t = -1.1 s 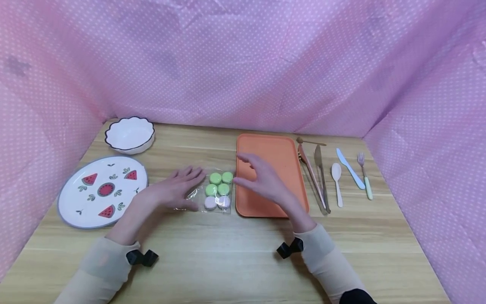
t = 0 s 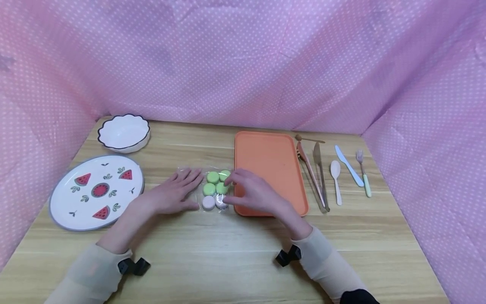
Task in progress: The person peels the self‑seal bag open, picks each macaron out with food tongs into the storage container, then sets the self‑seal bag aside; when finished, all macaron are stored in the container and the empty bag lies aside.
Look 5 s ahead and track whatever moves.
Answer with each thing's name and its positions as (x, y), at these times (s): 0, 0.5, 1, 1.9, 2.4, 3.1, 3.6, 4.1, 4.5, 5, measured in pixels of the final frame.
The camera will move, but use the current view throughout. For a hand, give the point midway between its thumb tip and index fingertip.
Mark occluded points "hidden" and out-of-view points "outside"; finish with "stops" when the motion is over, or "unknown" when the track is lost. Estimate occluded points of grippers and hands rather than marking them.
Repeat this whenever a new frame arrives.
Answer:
right hand: (221, 196) (218, 210) (220, 213) (222, 209) (223, 208) (225, 206) (225, 204) (227, 203) (223, 199) (229, 197)

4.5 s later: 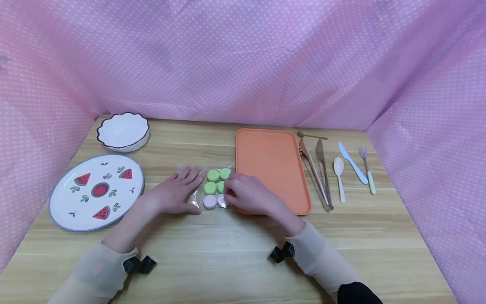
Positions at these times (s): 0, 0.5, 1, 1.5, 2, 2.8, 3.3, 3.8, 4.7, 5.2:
right hand: (224, 198) (230, 196) (226, 192) (229, 191) (227, 186) (228, 184) (230, 182) (228, 179) (232, 177) (237, 177)

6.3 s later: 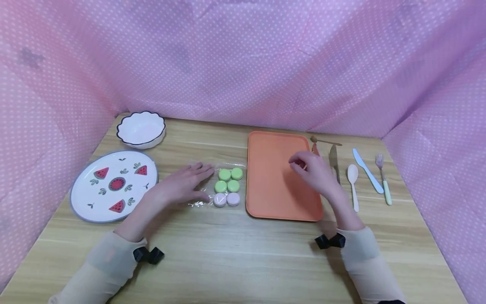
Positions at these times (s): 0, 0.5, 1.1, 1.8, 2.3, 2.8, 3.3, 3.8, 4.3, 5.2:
clear self-seal plastic bag: (214, 186) (214, 185) (214, 186) (214, 186) (214, 186) (213, 185) (212, 185) (209, 184) (205, 184) (204, 183)
copper metal food tongs: (333, 172) (333, 172) (333, 172) (333, 179) (334, 179) (341, 174) (343, 173) (322, 160) (284, 166) (273, 180)
green macaron: (233, 186) (233, 186) (233, 186) (233, 186) (233, 186) (233, 187) (231, 186) (227, 186) (223, 184) (221, 184)
green macaron: (237, 173) (237, 173) (237, 173) (237, 173) (237, 173) (236, 174) (235, 174) (231, 173) (227, 173) (224, 172)
right hand: (290, 164) (326, 165) (330, 167) (328, 170) (333, 169) (342, 163) (339, 161) (319, 159) (281, 168) (267, 184)

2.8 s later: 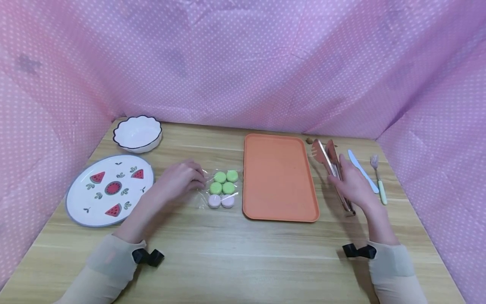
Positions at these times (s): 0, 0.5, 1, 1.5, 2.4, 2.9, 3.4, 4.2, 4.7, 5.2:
clear self-seal plastic bag: (210, 187) (208, 187) (205, 187) (201, 186) stops
copper metal food tongs: (334, 174) (336, 172) (314, 160) (277, 166) (266, 180) (260, 183) (267, 178) (253, 181) stops
green macaron: (229, 188) (226, 188) (223, 188) stops
green macaron: (232, 176) (230, 176) (227, 175) (223, 174) stops
left hand: (201, 187) (197, 183) (193, 182) (188, 182) (184, 182) stops
right hand: (336, 164) (333, 162) (314, 160) (276, 169) (262, 186) (253, 187) (262, 183) (246, 187) stops

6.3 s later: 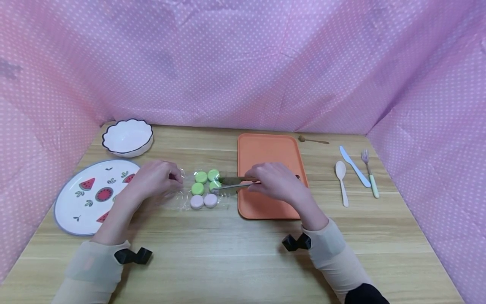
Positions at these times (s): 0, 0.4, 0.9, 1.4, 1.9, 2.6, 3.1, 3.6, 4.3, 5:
copper metal food tongs: (248, 181) (261, 176) (288, 154) (290, 153) (290, 153) (289, 154) (292, 152) (267, 173) (253, 175) (254, 176)
green macaron: (215, 186) (225, 179) (255, 151) stops
right hand: (245, 188) (256, 182) (283, 159) (287, 157) (286, 158) (285, 158) (287, 156) (262, 177) (251, 184) (253, 184)

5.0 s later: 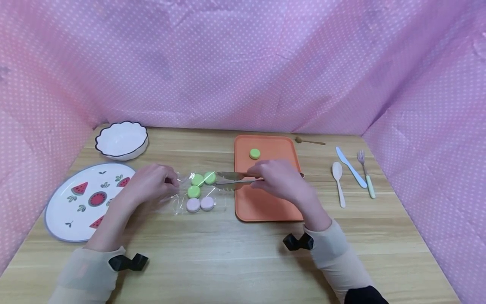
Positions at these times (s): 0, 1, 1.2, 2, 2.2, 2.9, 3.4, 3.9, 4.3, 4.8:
copper metal food tongs: (251, 178) (252, 173) (257, 172) (244, 176) (244, 175) (247, 177) (245, 179) (251, 177) (283, 164) (303, 157)
green macaron: (210, 178) (210, 178) (210, 178) (210, 178) (210, 178) (212, 181) (212, 182) (215, 180) (248, 159) (271, 153)
right hand: (250, 186) (248, 181) (254, 180) (242, 184) (241, 184) (245, 188) (244, 189) (248, 187) (279, 168) (300, 161)

